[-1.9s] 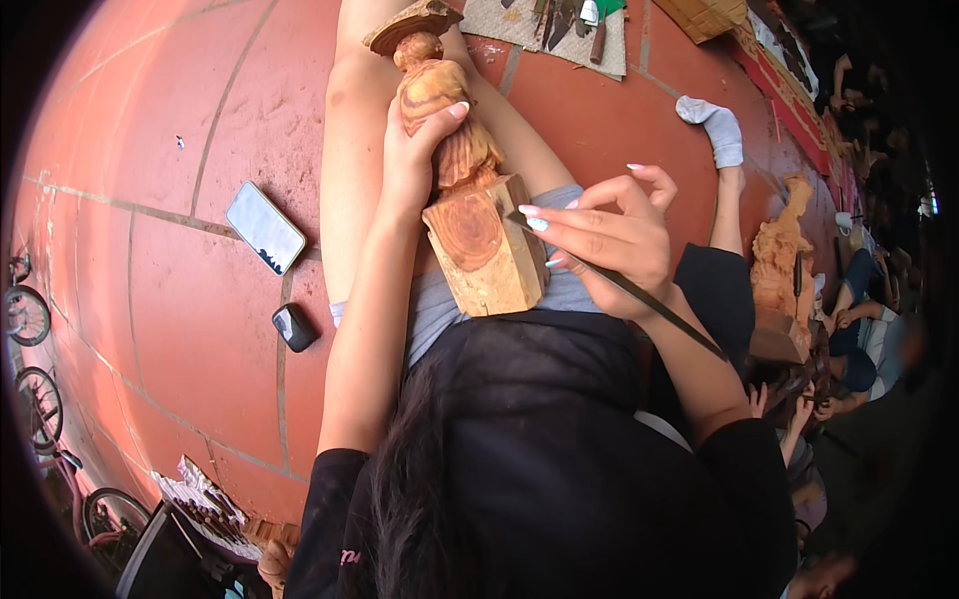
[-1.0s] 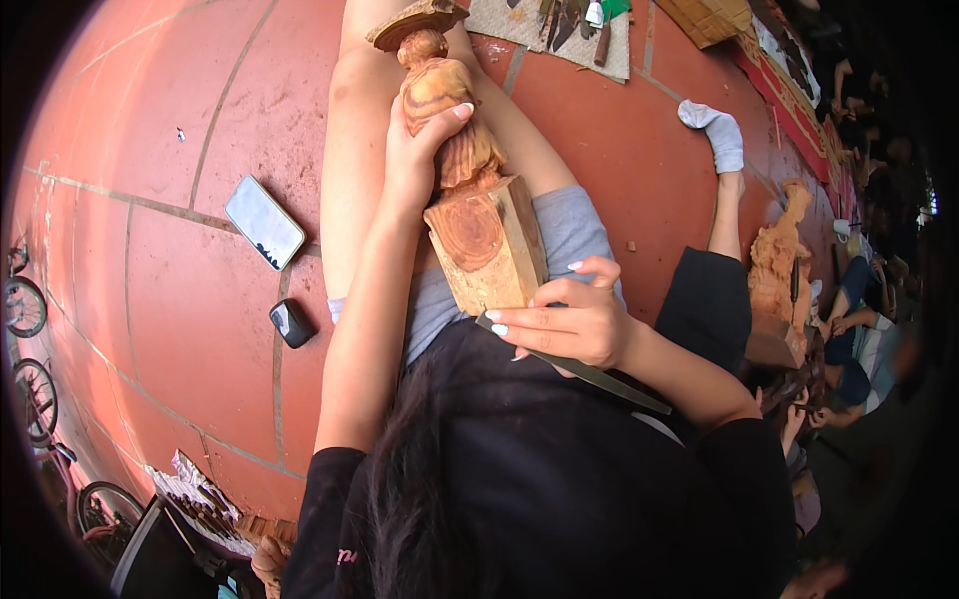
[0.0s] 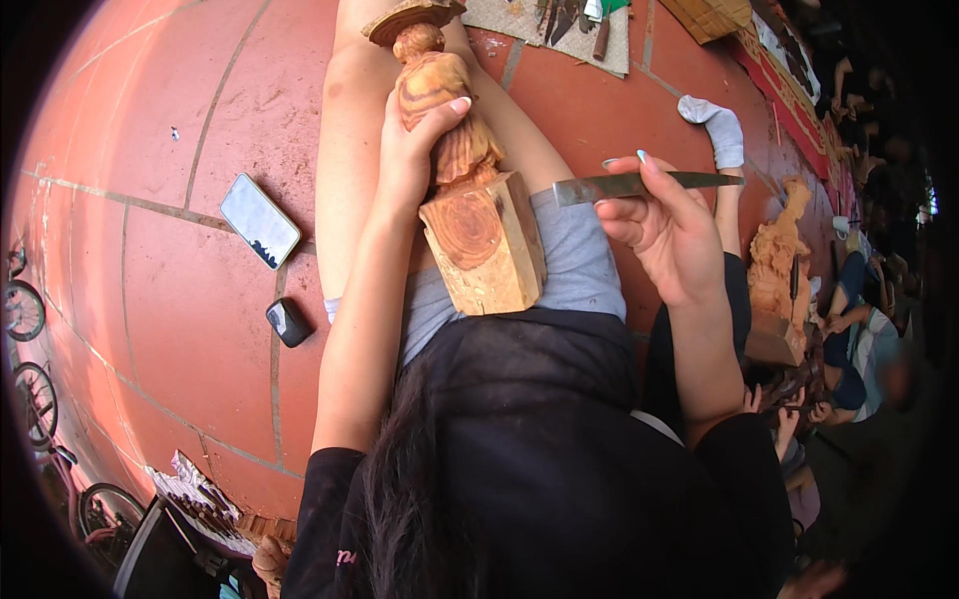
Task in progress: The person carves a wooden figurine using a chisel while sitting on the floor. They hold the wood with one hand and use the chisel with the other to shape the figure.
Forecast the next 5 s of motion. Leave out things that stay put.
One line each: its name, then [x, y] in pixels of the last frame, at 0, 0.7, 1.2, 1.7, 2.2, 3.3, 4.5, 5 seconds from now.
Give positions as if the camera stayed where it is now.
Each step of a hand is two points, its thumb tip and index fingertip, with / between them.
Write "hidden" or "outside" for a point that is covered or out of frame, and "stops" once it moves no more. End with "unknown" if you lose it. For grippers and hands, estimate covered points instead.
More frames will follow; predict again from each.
carved wooden figurine: [462, 157] [462, 158] [463, 157] [463, 159] [463, 160] [466, 158] [488, 158] [489, 155]
flat metal chisel: [647, 184] [635, 205] [636, 212] [600, 301] [607, 325] [629, 346] [656, 176] [651, 102]
left hand: [462, 102]/[449, 76] [462, 100]/[450, 77] [461, 101]/[447, 77] [463, 103]/[446, 76] [463, 103]/[446, 78] [472, 101]/[447, 75] [509, 89]/[481, 80] [505, 88]/[480, 79]
right hand: [656, 158]/[611, 165] [608, 185]/[576, 188] [591, 201]/[570, 188] [561, 289]/[555, 260] [567, 306]/[559, 282] [578, 337]/[576, 314] [543, 237]/[542, 228] [570, 140]/[566, 137]

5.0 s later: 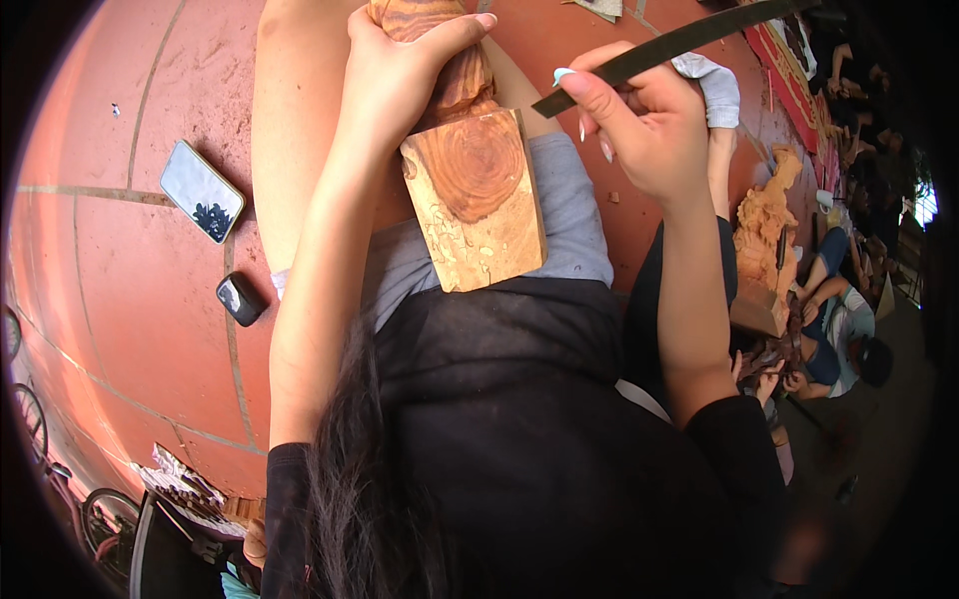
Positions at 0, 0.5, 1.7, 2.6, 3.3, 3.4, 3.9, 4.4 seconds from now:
carved wooden figurine: [457, 96] [448, 98] [429, 118] [440, 117] [447, 115] [449, 115] [451, 117] [461, 114]
flat metal chisel: [674, 43] [612, 69] [653, 91] [668, 41] [574, 19] [581, 19] [559, 16] [630, 152]
left hand: [481, 16]/[449, 7] [473, 16]/[450, 10] [403, 35]/[409, 8] [433, 47]/outside [456, 49]/outside [457, 47]/outside [462, 45]/outside [476, 50]/outside
right hand: [566, 78]/[559, 75] [530, 118]/[528, 124] [541, 120]/[535, 107] [504, 141]/[502, 127] [471, 137]/[529, 125] [480, 134]/[527, 126] [491, 129]/[499, 124] [503, 148]/[516, 157]

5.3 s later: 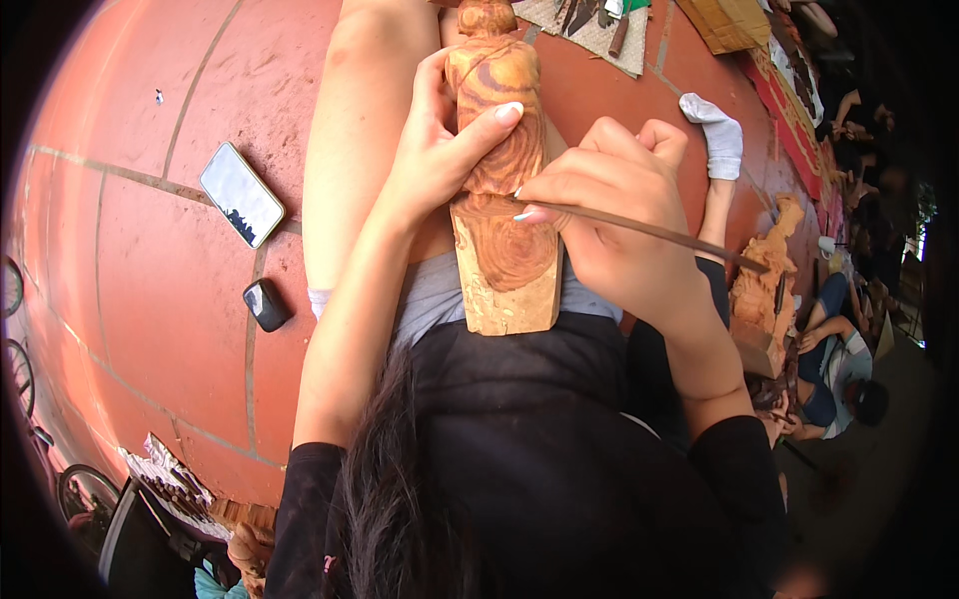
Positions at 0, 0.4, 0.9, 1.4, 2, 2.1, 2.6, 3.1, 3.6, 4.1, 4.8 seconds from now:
carved wooden figurine: [501, 162] [500, 157] [501, 160] [504, 168] [492, 160] [496, 161] [490, 159] [495, 155] [484, 156] [502, 151] [534, 152]
flat metal chisel: [641, 228] [642, 195] [626, 230] [646, 214] [570, 147] [573, 160] [552, 103] [529, 175] [519, 155] [740, 135] [710, 193]
left hand: [521, 109]/[480, 52] [517, 106]/[477, 49] [518, 103]/[474, 49] [521, 106]/[478, 50] [519, 107]/[473, 51] [520, 107]/[472, 50] [518, 108]/[471, 48] [521, 110]/[474, 51] [519, 102]/[469, 49] [530, 132]/[462, 42] [575, 164]/[503, 43]
right hand: [549, 208]/[542, 203] [547, 199]/[540, 196] [530, 205]/[529, 198] [546, 210]/[535, 208] [518, 191]/[532, 196] [519, 197]/[532, 202] [512, 187]/[531, 195] [505, 196]/[522, 200] [489, 221]/[517, 223] [639, 161]/[631, 148] [614, 223]/[603, 204]

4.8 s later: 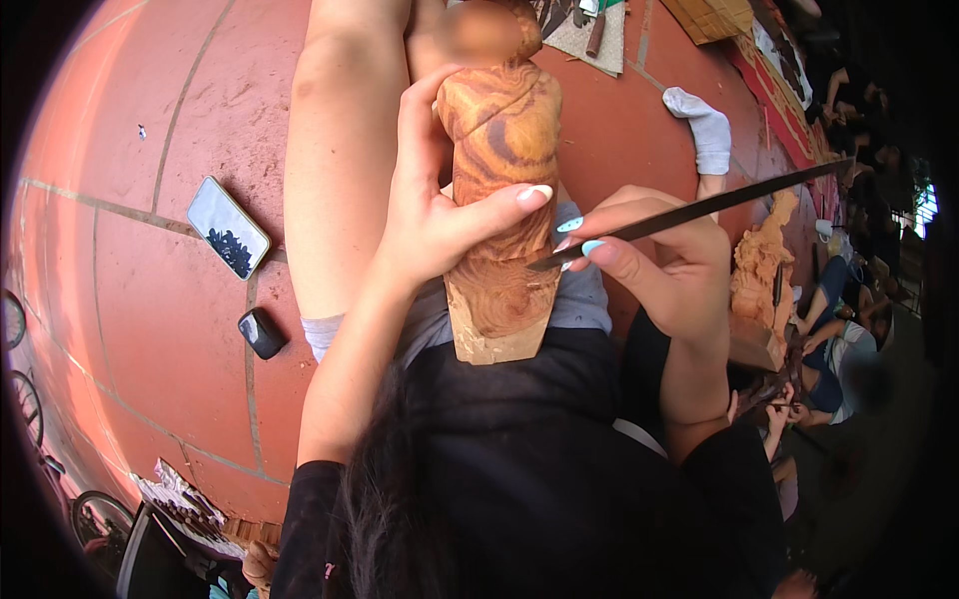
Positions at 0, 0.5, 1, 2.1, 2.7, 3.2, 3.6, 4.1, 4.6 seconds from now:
carved wooden figurine: [501, 180] [467, 188] [441, 188] [422, 202] [416, 206] [423, 209] [422, 208] [440, 197] [442, 197]
flat metal chisel: [689, 211] [667, 164] [668, 204] [613, 280] [596, 281] [614, 277] [607, 277] [634, 274] [630, 269]
left hand: [544, 190]/[463, 63] [488, 140]/[438, 68] [428, 163]/[435, 78] [342, 141]/[417, 76] [331, 131]/[411, 75] [345, 133]/[421, 79] [341, 138]/[425, 84] [401, 131]/[432, 89] [416, 143]/[434, 91]
right hand: [587, 250]/[574, 230] [617, 185]/[609, 153] [643, 193]/[637, 189] [543, 246]/[541, 229] [538, 246]/[520, 225] [559, 237]/[533, 225] [551, 235]/[526, 228] [542, 227]/[546, 231] [564, 220]/[539, 213]

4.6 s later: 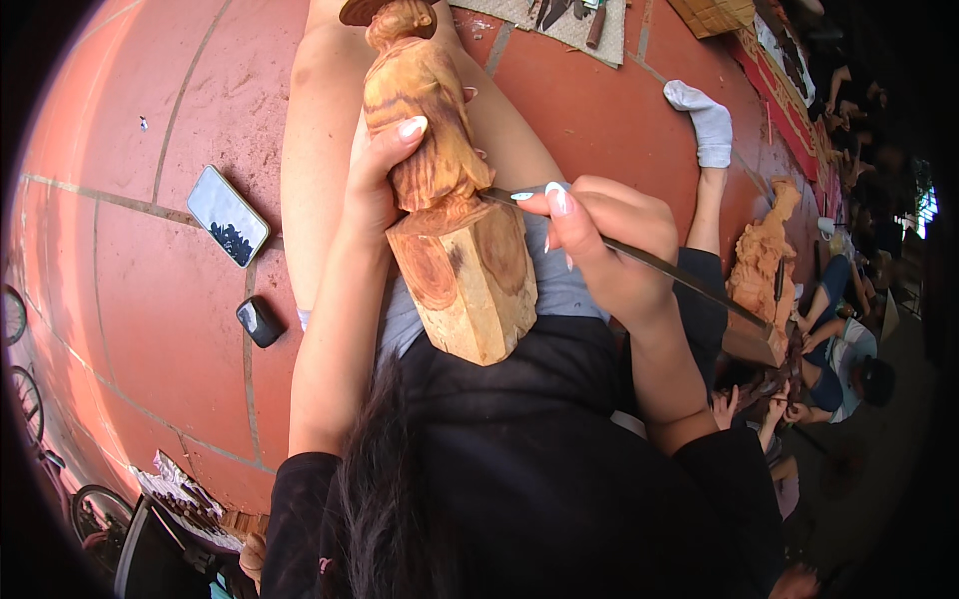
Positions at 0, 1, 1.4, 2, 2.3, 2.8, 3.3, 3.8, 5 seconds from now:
carved wooden figurine: [437, 180] [433, 186] [410, 188] [468, 174] [467, 175] [462, 177] [456, 176] [463, 178] [358, 206]
flat metal chisel: [626, 250] [621, 215] [634, 196] [630, 174] [624, 165] [609, 203] [646, 214] [659, 170] [580, 227]
left hand: [411, 124]/[431, 76] [368, 130]/[448, 83] [312, 125]/[410, 63] [428, 95]/[451, 81] [403, 85]/[460, 87] [406, 91]/[457, 87] [415, 106]/[444, 83] [469, 130]/[454, 80] [266, 182]/[397, 84]
right hand: [558, 200]/[534, 194] [538, 211]/[537, 171] [523, 177]/[529, 162] [552, 139]/[541, 112] [551, 129]/[540, 118] [535, 153]/[534, 155] [569, 170]/[542, 164] [642, 115]/[571, 146] [501, 222]/[489, 203]

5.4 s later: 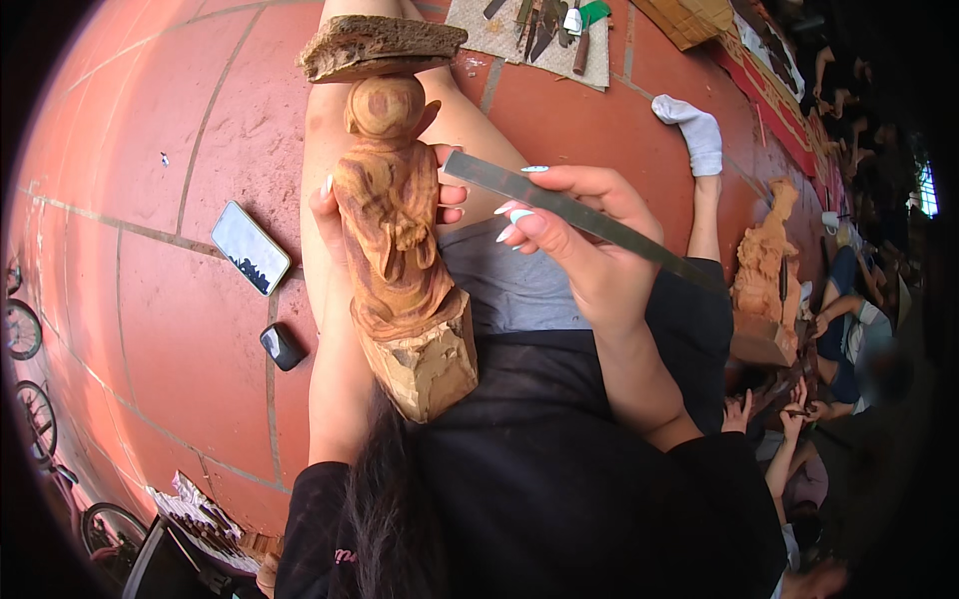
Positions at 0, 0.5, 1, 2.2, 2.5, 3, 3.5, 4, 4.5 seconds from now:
carved wooden figurine: [396, 232] [402, 229] [399, 232] [411, 237] [403, 230] [428, 227] [428, 222] [419, 236] [393, 180]
flat metal chisel: [581, 216] [582, 224] [565, 264] [582, 270] [585, 271] [602, 241] [550, 260] [529, 291] [495, 266]
left hand: [293, 190]/[415, 120] [324, 184]/[425, 106] [310, 188]/[431, 112] [339, 186]/[444, 118] [336, 185]/[440, 120] [372, 210]/[466, 137] [405, 183]/[445, 127] [381, 175]/[406, 129] [349, 127]/[393, 102]
right hand: [525, 218]/[533, 183] [496, 202]/[499, 162] [493, 234]/[494, 189] [512, 232]/[505, 198] [526, 239]/[520, 200] [522, 219]/[522, 175] [494, 222]/[493, 181] [471, 245]/[469, 210] [456, 244]/[454, 207]

